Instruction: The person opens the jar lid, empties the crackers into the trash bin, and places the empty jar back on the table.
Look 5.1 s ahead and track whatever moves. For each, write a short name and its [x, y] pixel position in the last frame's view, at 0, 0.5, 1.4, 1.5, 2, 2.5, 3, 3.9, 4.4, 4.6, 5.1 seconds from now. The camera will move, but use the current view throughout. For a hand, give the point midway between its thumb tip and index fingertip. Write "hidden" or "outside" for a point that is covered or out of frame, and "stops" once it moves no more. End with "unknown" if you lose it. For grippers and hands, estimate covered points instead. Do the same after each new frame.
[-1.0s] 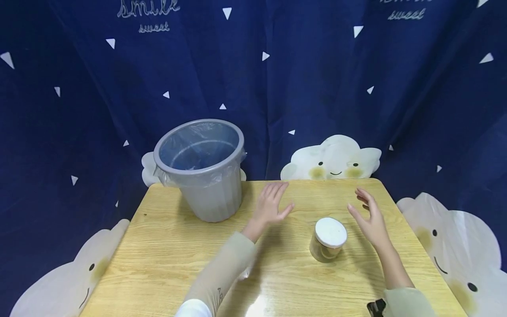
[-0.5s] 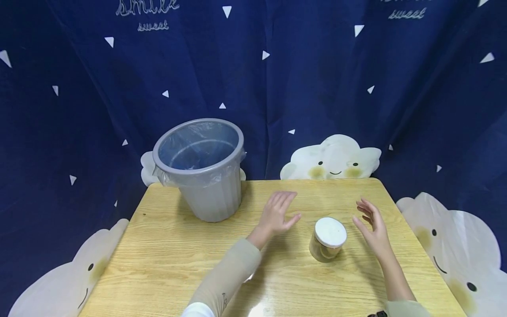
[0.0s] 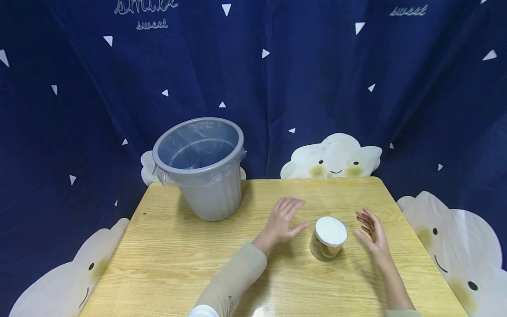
left hand: [308, 212] [313, 220] [324, 227] [325, 228] [330, 230] [334, 232] stops
right hand: [363, 220] [357, 229] [341, 237] [340, 237] [337, 238] stops

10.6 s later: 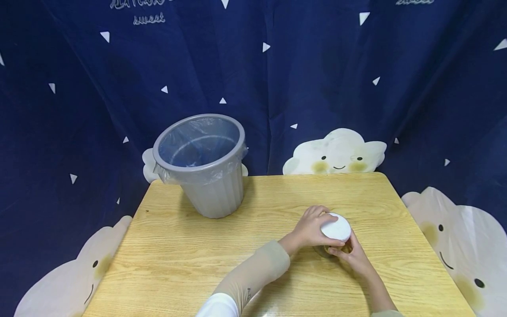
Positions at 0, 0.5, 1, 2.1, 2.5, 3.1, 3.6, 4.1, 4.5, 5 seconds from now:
white round jar lid: [335, 228] [335, 227] [334, 222] [322, 217] [316, 215] [303, 216] [297, 217] [288, 220] [282, 223] [276, 228]
left hand: [341, 231] [341, 230] [339, 227] [328, 221] [323, 219] [309, 220] [303, 221] [294, 224] [288, 228] [282, 231]

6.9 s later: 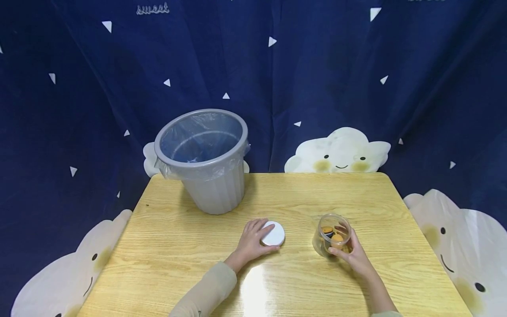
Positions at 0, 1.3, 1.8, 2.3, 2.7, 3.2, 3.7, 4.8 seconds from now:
left hand: [278, 236] [279, 240] [278, 240] [278, 240] [276, 232] [263, 221] [247, 214] [197, 201]

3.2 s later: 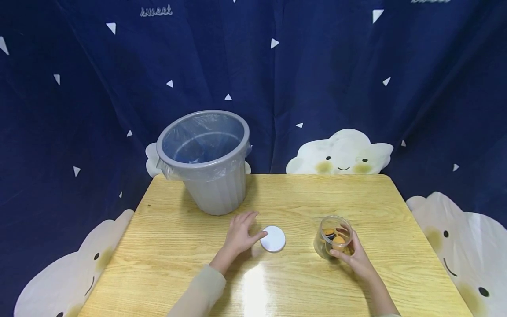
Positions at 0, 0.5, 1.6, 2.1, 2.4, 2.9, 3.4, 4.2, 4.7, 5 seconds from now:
left hand: [264, 222] [248, 215] [199, 201] [177, 187] [170, 178] [159, 161] [157, 151] [160, 138] [165, 136] [164, 135]

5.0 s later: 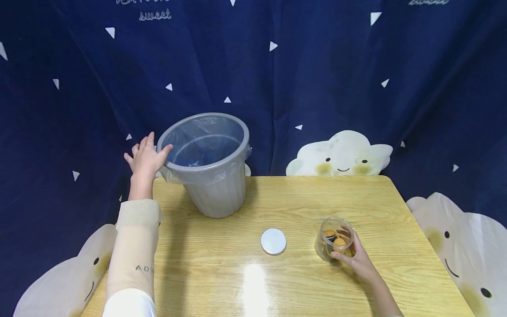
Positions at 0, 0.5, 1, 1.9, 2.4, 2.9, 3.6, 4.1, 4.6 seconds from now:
clear plastic jar of crackers: [334, 239] [334, 239] [334, 239] [334, 240] [334, 240] [334, 239] [331, 238] [330, 234] [331, 225]
right hand: [340, 239] [340, 239] [340, 238] [340, 238] [339, 239] [338, 238] [335, 235] [334, 231] [334, 220]

